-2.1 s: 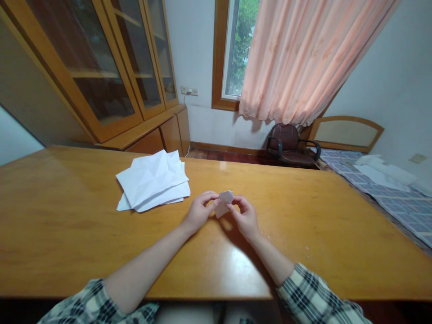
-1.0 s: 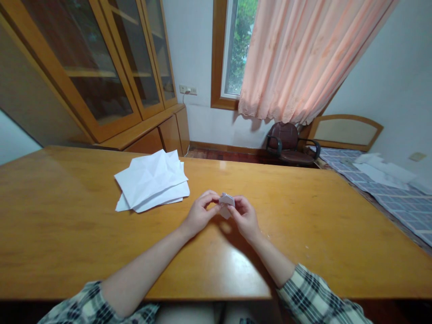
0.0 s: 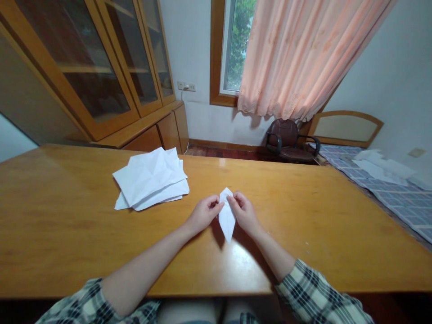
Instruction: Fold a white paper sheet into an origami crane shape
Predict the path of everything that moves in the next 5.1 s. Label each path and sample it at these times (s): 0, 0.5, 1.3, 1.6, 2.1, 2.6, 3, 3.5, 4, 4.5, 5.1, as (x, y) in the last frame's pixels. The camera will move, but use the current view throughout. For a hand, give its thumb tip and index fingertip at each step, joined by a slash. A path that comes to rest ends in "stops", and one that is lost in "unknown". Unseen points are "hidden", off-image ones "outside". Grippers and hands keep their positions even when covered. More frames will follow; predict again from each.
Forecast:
folded white origami paper: (227, 212) (224, 213) (222, 204) (216, 199) (217, 197) (229, 198) (230, 206) (226, 197) (227, 194) stops
left hand: (225, 204)/(222, 209) (219, 198)/(216, 211) (225, 202)/(221, 220) (220, 198)/(216, 216) (212, 190)/(213, 202) (226, 205)/(226, 213) (231, 211)/(229, 216) (228, 207)/(228, 207) (227, 206)/(227, 206) (225, 202)/(227, 205) (221, 202)/(221, 200)
right hand: (229, 197)/(229, 203) (222, 203)/(226, 214) (226, 200)/(225, 213) (224, 205)/(224, 215) (230, 200)/(234, 210) (248, 185)/(248, 195) (244, 189)/(242, 191) (238, 195)/(239, 182) (237, 200)/(233, 198) (229, 207)/(223, 203) (241, 194)/(244, 184)

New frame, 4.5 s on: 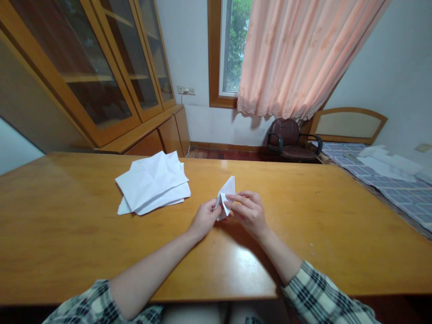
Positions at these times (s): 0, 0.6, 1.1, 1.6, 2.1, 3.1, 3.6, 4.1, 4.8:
folded white origami paper: (225, 198) (227, 195) (226, 203) (228, 207) (229, 210) (223, 205) (221, 213) (222, 194) (229, 205)
left hand: (226, 204)/(228, 208) (223, 205)/(223, 203) (224, 202)/(225, 203) (228, 211)/(227, 214) (229, 213)/(227, 217) (222, 203)/(225, 202) (219, 199)/(226, 212) (225, 202)/(227, 204) (229, 212)/(228, 218)
right hand: (230, 209)/(224, 205) (242, 196)/(245, 186) (229, 204)/(232, 205) (237, 201)/(235, 186) (238, 201)/(236, 192) (238, 202)/(232, 197) (231, 210)/(230, 201) (228, 203)/(232, 206) (237, 201)/(236, 195)

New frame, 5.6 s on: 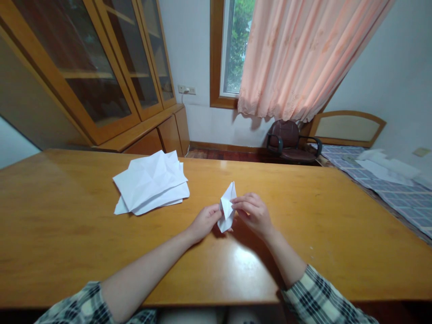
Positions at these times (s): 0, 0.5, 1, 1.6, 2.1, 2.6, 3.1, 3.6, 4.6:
folded white origami paper: (227, 207) (226, 207) (226, 205) (226, 211) (225, 214) (221, 205) (224, 199) (224, 199) (230, 207)
left hand: (228, 210)/(228, 217) (223, 206)/(231, 206) (228, 211)/(231, 208) (225, 206)/(224, 218) (225, 205)/(223, 218) (215, 197)/(222, 203) (221, 202)/(214, 192) (224, 207)/(220, 196) (227, 213)/(229, 210)
right hand: (237, 207)/(232, 210) (236, 211)/(229, 211) (233, 204)/(234, 206) (229, 206)/(233, 212) (229, 205)/(234, 214) (230, 209)/(227, 210) (231, 207)/(231, 209) (232, 206)/(231, 209) (228, 210)/(233, 208)

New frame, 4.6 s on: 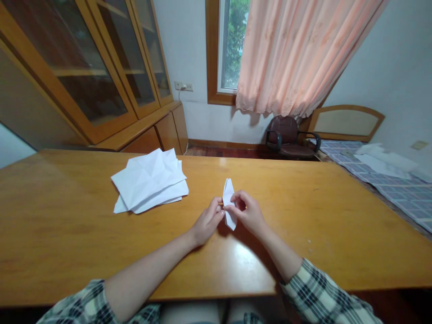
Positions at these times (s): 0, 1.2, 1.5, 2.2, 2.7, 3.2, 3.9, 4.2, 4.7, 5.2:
left hand: (226, 210)/(228, 206) (224, 205)/(223, 200) (219, 201)/(221, 203) (223, 205)/(220, 203) (219, 198)/(220, 204) (218, 198)/(219, 205) (224, 208)/(226, 205) (222, 207)/(224, 200) (224, 211)/(227, 203) (228, 218)/(219, 202)
right hand: (226, 206)/(231, 204) (233, 209)/(226, 205) (233, 212)/(224, 208) (226, 205)/(234, 213) (228, 204)/(235, 214) (230, 203)/(231, 212) (237, 193)/(234, 191) (231, 202)/(228, 201) (227, 203)/(226, 191) (229, 201)/(224, 195)

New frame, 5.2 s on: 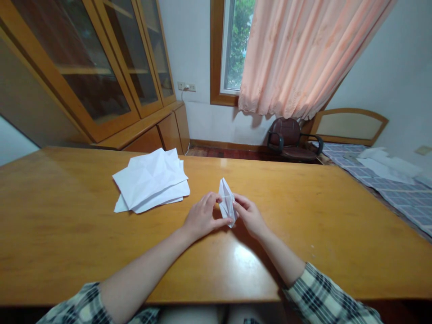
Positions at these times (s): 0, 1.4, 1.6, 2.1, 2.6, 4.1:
left hand: (230, 220)/(221, 204) (226, 206)/(224, 204) (226, 206)/(223, 206) (225, 206)/(224, 195) (226, 207)/(229, 200) (224, 202)/(222, 200)
right hand: (231, 203)/(226, 196) (228, 205)/(227, 204) (230, 204)/(230, 202) (229, 205)/(225, 206) (229, 205)/(227, 201) (229, 207)/(230, 195)

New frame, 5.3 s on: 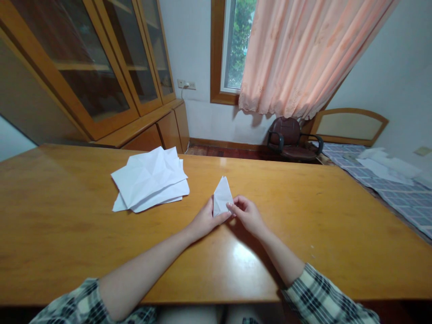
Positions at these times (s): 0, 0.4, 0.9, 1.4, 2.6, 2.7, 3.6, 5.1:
folded white origami paper: (223, 198) (226, 197) (229, 202) (228, 197) (225, 206) (224, 207) (223, 200) (228, 209)
left hand: (229, 212)/(225, 198) (222, 202)/(218, 200) (222, 202)/(217, 208) (220, 202)/(219, 204) (217, 198)/(220, 203) (217, 196)/(220, 202) (219, 197)/(219, 200) (226, 209)/(224, 208)
right hand: (228, 204)/(232, 209) (232, 201)/(235, 206) (233, 206)/(232, 197) (233, 202)/(235, 205) (234, 199)/(233, 205) (234, 200)/(234, 205) (228, 207)/(232, 212) (241, 195)/(241, 189)

